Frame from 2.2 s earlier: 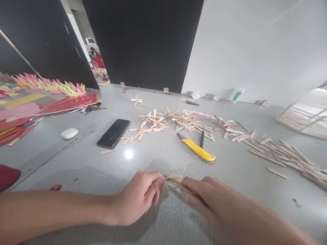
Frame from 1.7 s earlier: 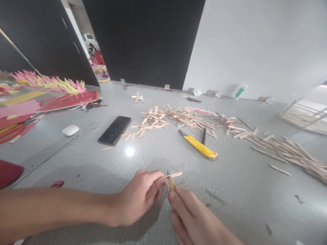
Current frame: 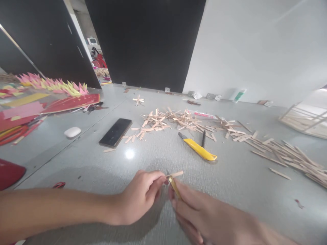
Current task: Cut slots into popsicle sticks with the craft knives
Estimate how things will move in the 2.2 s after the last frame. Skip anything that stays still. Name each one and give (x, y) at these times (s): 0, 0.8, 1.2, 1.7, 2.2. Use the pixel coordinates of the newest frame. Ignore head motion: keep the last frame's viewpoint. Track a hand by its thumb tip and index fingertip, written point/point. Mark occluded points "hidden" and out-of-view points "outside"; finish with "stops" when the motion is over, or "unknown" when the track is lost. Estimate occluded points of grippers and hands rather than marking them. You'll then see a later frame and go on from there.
wooden popsicle stick: (175, 175) (169, 170) (169, 168) (169, 171) (168, 168)
slim gold craft knife: (174, 186) (172, 176) (173, 172) (171, 181) (170, 179)
left hand: (165, 176)/(158, 195) (163, 171)/(157, 186) (162, 169)/(156, 186) (162, 173)/(152, 187) (163, 171)/(157, 187)
right hand: (172, 201)/(168, 209) (204, 207)/(178, 173) (205, 190)/(178, 166) (193, 208)/(175, 175) (197, 210)/(173, 178)

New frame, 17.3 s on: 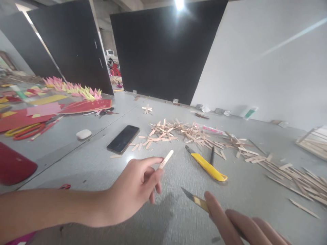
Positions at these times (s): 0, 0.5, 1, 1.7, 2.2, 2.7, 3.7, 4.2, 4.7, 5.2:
wooden popsicle stick: (165, 162) (169, 165) (168, 206) (184, 213) (184, 211) (182, 211) (181, 206) stops
slim gold craft knife: hidden (219, 200) (230, 189) stops
large yellow utility knife: (207, 166) (207, 166) (206, 165) (236, 219) (222, 189) (219, 191) (217, 213) (217, 219) (221, 220) (219, 217)
left hand: (165, 172)/(167, 162) (168, 182)/(175, 174) (174, 226)/(176, 188) (168, 210)/(182, 203) (175, 241)/(189, 217) (170, 235)/(184, 217) (174, 235)/(187, 214) (176, 236)/(188, 208) (177, 236)/(186, 208) (177, 233)/(187, 207)

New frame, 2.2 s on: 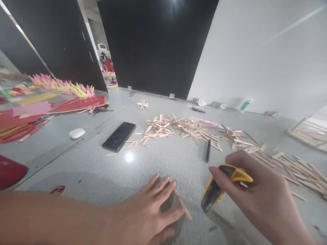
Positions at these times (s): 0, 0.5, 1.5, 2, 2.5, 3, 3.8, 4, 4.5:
wooden popsicle stick: (182, 204) (181, 204) (179, 199) (179, 199) (180, 201) (180, 199) stops
large yellow utility knife: (221, 185) (217, 185) (215, 207) (215, 214) (219, 215) (217, 211) (222, 226) (224, 226) (229, 227)
left hand: (174, 233)/(187, 209) (169, 228)/(182, 210) (173, 228)/(185, 207) (175, 229)/(186, 201) (176, 228)/(184, 202) (176, 226)/(185, 200) (170, 222)/(184, 199) stops
right hand: (214, 168)/(228, 176) (202, 194)/(212, 205) (181, 190)/(184, 199) (182, 187)/(192, 205) (182, 187)/(192, 205) (182, 185)/(191, 202) (181, 188)/(193, 208) (181, 188)/(194, 209) (183, 190)/(193, 211)

